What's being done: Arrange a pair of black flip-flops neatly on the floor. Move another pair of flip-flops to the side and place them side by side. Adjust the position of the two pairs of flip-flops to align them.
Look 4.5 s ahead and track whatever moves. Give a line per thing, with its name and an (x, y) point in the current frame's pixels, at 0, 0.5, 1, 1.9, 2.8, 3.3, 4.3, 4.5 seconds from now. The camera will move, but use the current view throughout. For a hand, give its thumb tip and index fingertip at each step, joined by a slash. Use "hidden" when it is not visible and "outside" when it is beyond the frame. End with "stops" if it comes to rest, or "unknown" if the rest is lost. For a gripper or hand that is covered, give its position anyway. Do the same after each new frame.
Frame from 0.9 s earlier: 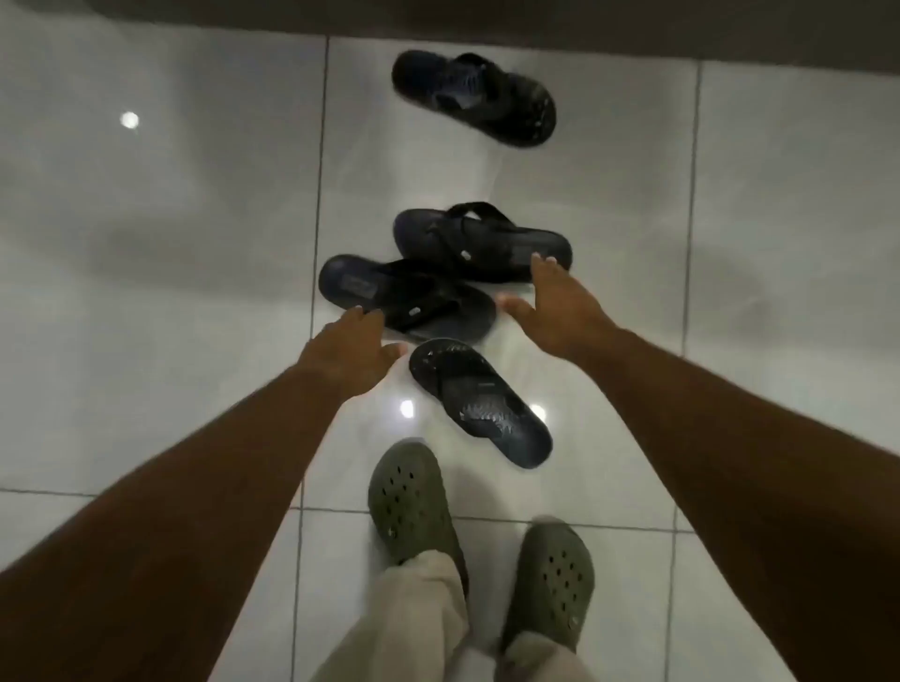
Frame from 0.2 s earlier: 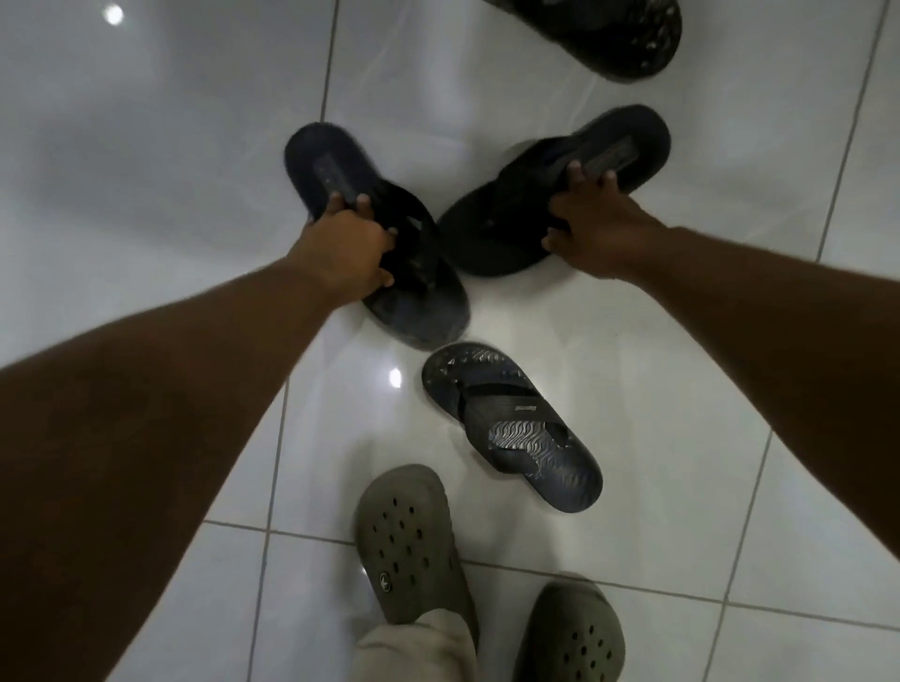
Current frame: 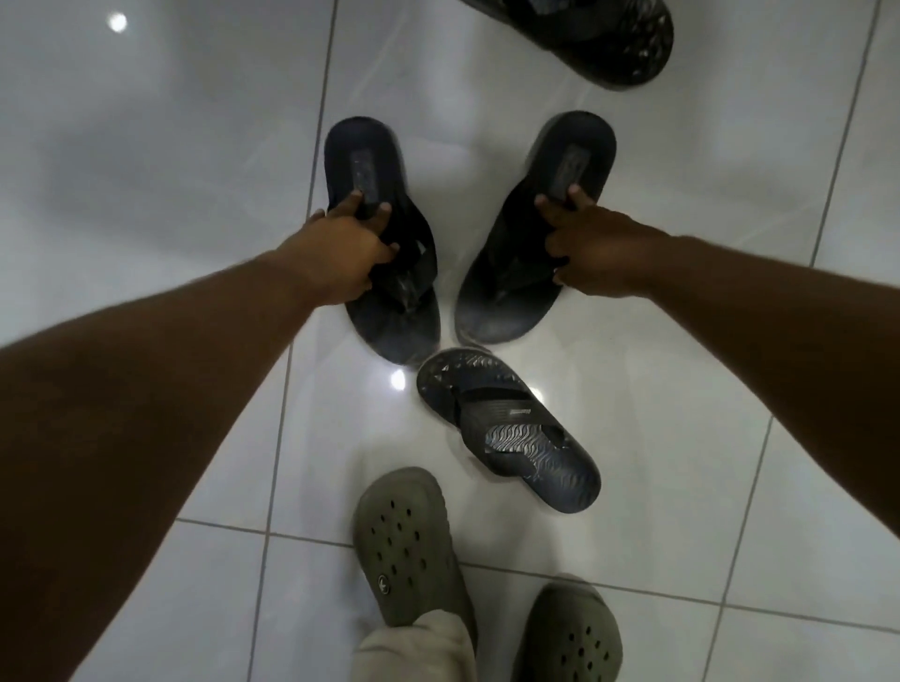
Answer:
black flip-flop with grey heel label: (384, 240) (382, 239) (375, 244) (375, 244) (375, 244) (375, 244) (356, 248) (302, 251)
black flip-flop with grey heel label: (536, 229) (472, 257) (477, 255) (477, 255) (477, 255) (477, 255) (466, 252) (415, 255)
black flip-flop with patterned footbed: (509, 429) (509, 429) (509, 429) (509, 429) (634, 315) (631, 304) (620, 292) (620, 292)
black flip-flop with patterned footbed: (574, 23) (574, 23) (574, 23) (708, 182) (739, 294) (715, 302) (701, 299) (701, 299)
left hand: (365, 278)/(395, 241) (349, 267)/(394, 242) (360, 250)/(405, 176) (526, 446)/(565, 405) (654, 346)/(600, 288) (636, 356)/(621, 282) (397, 308)/(373, 238) (348, 307)/(326, 239)
right hand: (558, 272)/(547, 248) (503, 293)/(496, 279) (530, 170)/(533, 100) (714, 265)/(719, 218) (713, 336)/(732, 300) (690, 371)/(693, 321) (441, 302)/(456, 254) (388, 302)/(400, 268)

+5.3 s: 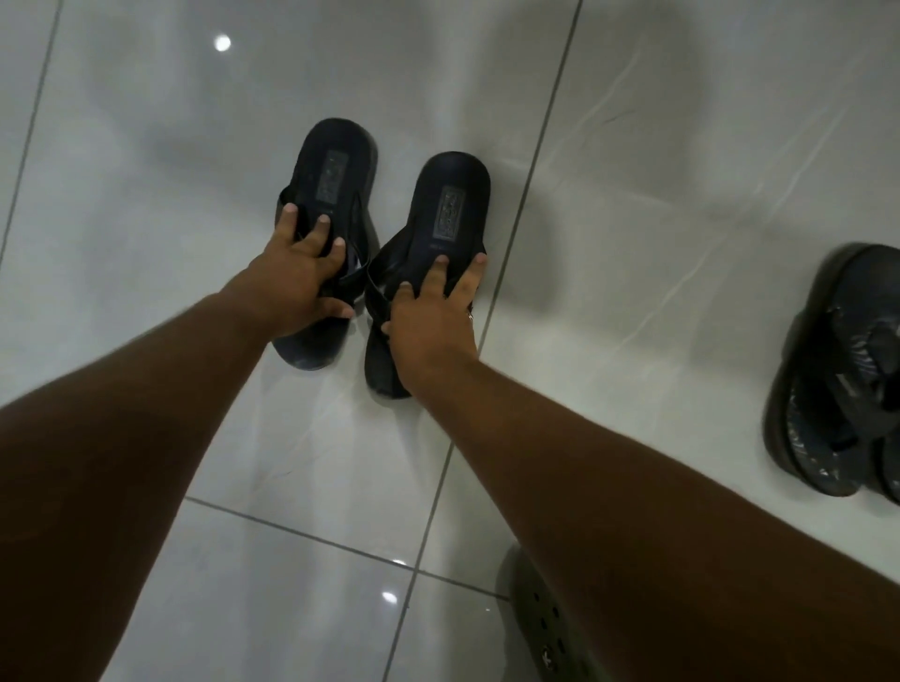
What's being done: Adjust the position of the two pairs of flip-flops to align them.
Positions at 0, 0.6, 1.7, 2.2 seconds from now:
black flip-flop with grey heel label: (325, 243) (426, 260) hidden hidden
black flip-flop with grey heel label: (429, 274) (508, 286) hidden hidden
black flip-flop with patterned footbed: (830, 368) (830, 368) outside outside
black flip-flop with patterned footbed: (890, 443) (890, 443) outside outside
left hand: (351, 310)/(338, 238) (719, 413)/(734, 286) outside outside
right hand: (392, 326)/(413, 283) (852, 408)/outside outside outside

